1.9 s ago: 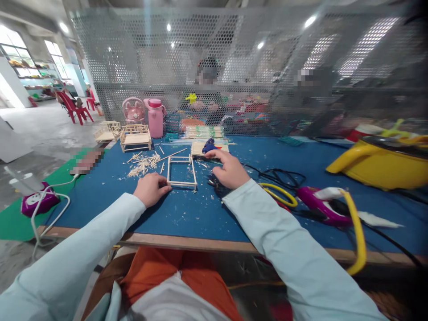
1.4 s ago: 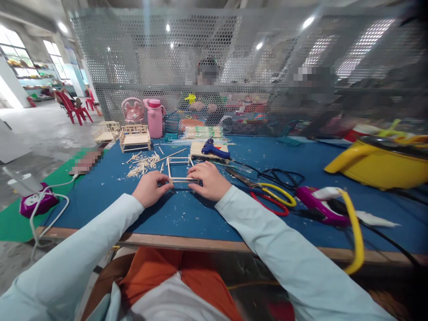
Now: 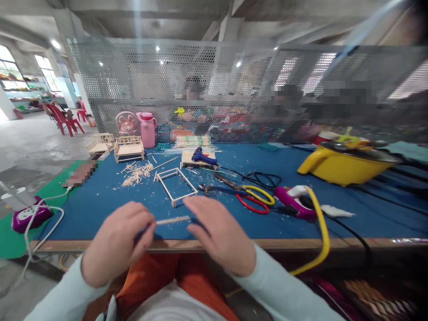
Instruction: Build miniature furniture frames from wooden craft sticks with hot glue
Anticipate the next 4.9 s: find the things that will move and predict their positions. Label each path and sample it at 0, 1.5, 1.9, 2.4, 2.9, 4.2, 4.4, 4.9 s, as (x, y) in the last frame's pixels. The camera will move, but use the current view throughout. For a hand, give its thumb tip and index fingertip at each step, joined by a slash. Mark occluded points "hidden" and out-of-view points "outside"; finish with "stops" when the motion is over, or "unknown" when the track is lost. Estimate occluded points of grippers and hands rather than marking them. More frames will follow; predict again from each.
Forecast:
short wooden stick: (171, 220) (189, 205) (181, 203) (181, 205) hidden (191, 209) (196, 219) (201, 182)
blue-handled cutting pliers: (209, 191) (225, 206) (228, 198) (206, 214) (205, 214) (215, 187) stops
left hand: (152, 223)/(153, 229) (199, 212)/(189, 222) (183, 203)/(188, 219) (185, 206)/(195, 211) (193, 212)/(192, 223) (191, 213)/(200, 210) (194, 223)/(202, 223) (177, 204)/(179, 197)
right hand: (193, 220)/(184, 202) (214, 238)/(207, 210) (226, 222)/(210, 189) (223, 231)/(197, 198) (219, 228)/(197, 202) (213, 191)/(222, 175) (205, 213)/(196, 205) (210, 186)/(208, 190)

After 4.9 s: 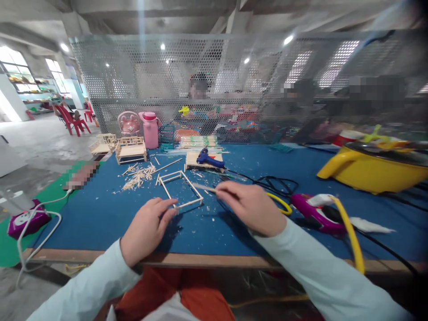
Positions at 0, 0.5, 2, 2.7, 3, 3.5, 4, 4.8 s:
rectangular wooden stick frame: (180, 190) (181, 178) (180, 183) (177, 183) (179, 183) (180, 183) (182, 167) (188, 170)
short wooden stick: (206, 188) (195, 166) (191, 184) (180, 199) (182, 199) (183, 204) (186, 181) (188, 180)
left hand: (178, 212)/(181, 203) (172, 195)/(173, 196) (170, 207)/(173, 184) (173, 201)/(174, 200) (172, 200)/(173, 201) (173, 200)/(173, 202) (178, 183)/(177, 187) (188, 188)/(188, 195)
right hand: (216, 193)/(213, 197) (199, 172)/(198, 175) (202, 185)/(199, 188) (189, 194)/(187, 198) (197, 193)/(191, 187) (203, 203)/(193, 188) (192, 188)/(193, 177) (187, 185)/(185, 187)

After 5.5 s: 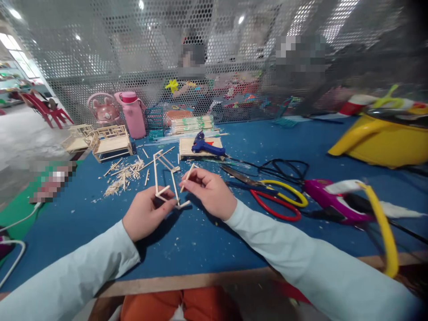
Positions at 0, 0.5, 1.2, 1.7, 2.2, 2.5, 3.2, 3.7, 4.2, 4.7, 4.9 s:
rectangular wooden stick frame: (169, 179) (155, 174) (165, 177) (167, 177) (166, 179) (168, 178) (168, 178) (168, 178) (173, 179) (174, 178) (178, 179)
short wooden stick: (187, 177) (194, 173) (176, 187) (178, 188) (171, 192) (175, 192) (173, 191) (174, 194) (172, 194) (176, 194) (176, 194)
left hand: (174, 201)/(173, 200) (164, 187)/(165, 190) (172, 200)/(172, 200) (171, 201)/(172, 201) (168, 197)/(165, 178) (167, 195)/(174, 188) (167, 194)/(173, 189) (169, 195)/(178, 192) (174, 198)/(161, 164) (178, 197)/(177, 193) (179, 199)/(179, 192)
right hand: (183, 181)/(184, 181) (186, 178)/(187, 180) (179, 195)/(171, 197) (179, 197)/(171, 198) (177, 200)/(175, 205) (177, 201)/(174, 206) (185, 196)/(170, 190) (175, 192)/(167, 194) (177, 192)/(170, 193) (176, 197)/(172, 196) (178, 195)/(173, 196)

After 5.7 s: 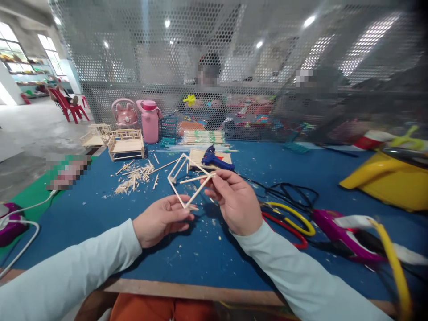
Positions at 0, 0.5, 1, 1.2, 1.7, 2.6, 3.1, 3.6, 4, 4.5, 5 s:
rectangular wooden stick frame: (189, 180) (190, 181) (189, 185) (188, 184) (186, 184) (183, 166) (190, 181) (200, 181) (189, 175) (185, 176) (185, 182)
short wooden stick: (199, 191) (192, 185) (191, 188) (189, 187) (188, 187) (187, 187) (186, 186) (160, 189) (187, 189) stops
left hand: (194, 210)/(192, 200) (179, 192)/(179, 191) (176, 191)/(177, 192) (175, 189)/(175, 194) (172, 187)/(171, 195) (165, 193)/(166, 200) (168, 187)/(168, 192) (161, 192)/(160, 191) (166, 188)/(167, 194) (172, 191)/(168, 197) (173, 191)/(172, 191)
right hand: (212, 175)/(211, 175) (210, 180)/(210, 182) (206, 178)/(204, 183) (206, 180)/(202, 184) (205, 182)/(203, 188) (208, 184)/(202, 186) (213, 194)/(203, 186) (207, 225)/(196, 219) (203, 194)/(200, 188) (197, 187)/(197, 186) (196, 189)/(199, 190)

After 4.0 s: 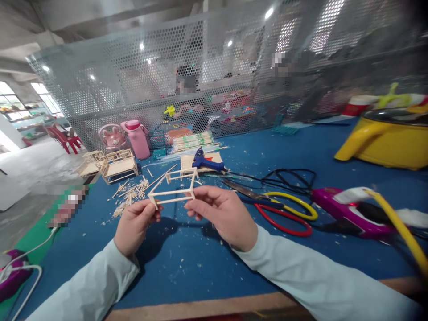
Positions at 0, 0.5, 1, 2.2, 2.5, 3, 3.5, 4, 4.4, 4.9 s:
rectangular wooden stick frame: (174, 185) (172, 187) (175, 192) (175, 193) (176, 194) (172, 187) (172, 198) stops
short wooden stick: (174, 201) (175, 198) (175, 201) (177, 200) (178, 201) (177, 207) (180, 218) (180, 218) (186, 215) (186, 216)
left hand: (156, 203)/(160, 208) (164, 204)/(162, 211) (164, 204)/(165, 204) (165, 206)/(168, 204) (169, 209)/(168, 205) (165, 214)/(166, 211) (160, 213)/(157, 185) (174, 217)/(182, 198) (176, 217)/(183, 200) (176, 218)/(184, 202)
right hand: (187, 203)/(186, 196) (186, 196)/(188, 194) (186, 197)/(190, 198) (189, 196)/(196, 184) (189, 197)/(196, 182) (190, 205)/(186, 190) (191, 215)/(179, 192) (198, 217)/(182, 191) (197, 218)/(197, 217) (203, 201)/(200, 196)

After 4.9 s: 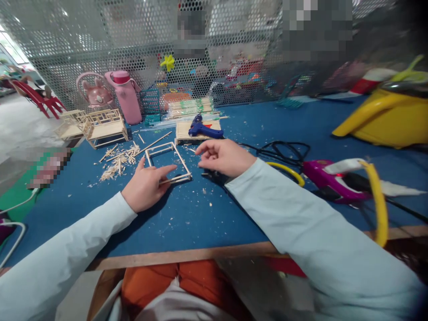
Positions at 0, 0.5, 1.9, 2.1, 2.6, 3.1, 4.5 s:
rectangular wooden stick frame: (167, 163) (168, 164) (168, 159) (169, 157) (169, 158) (168, 158) (166, 172)
short wooden stick: (179, 180) (179, 180) (171, 168) (171, 172) (171, 170) (170, 166) (176, 192)
left hand: (169, 182)/(177, 168) (169, 183)/(179, 169) (168, 181)/(160, 172) (163, 174)/(158, 169) (160, 172)/(158, 169) (160, 170)/(158, 176) (169, 202)/(176, 204)
right hand: (197, 167)/(195, 162) (224, 190)/(233, 182) (183, 172)/(188, 174) (182, 175)/(188, 177) (182, 173)/(188, 176) (183, 158)/(188, 170) (252, 179)/(253, 166)

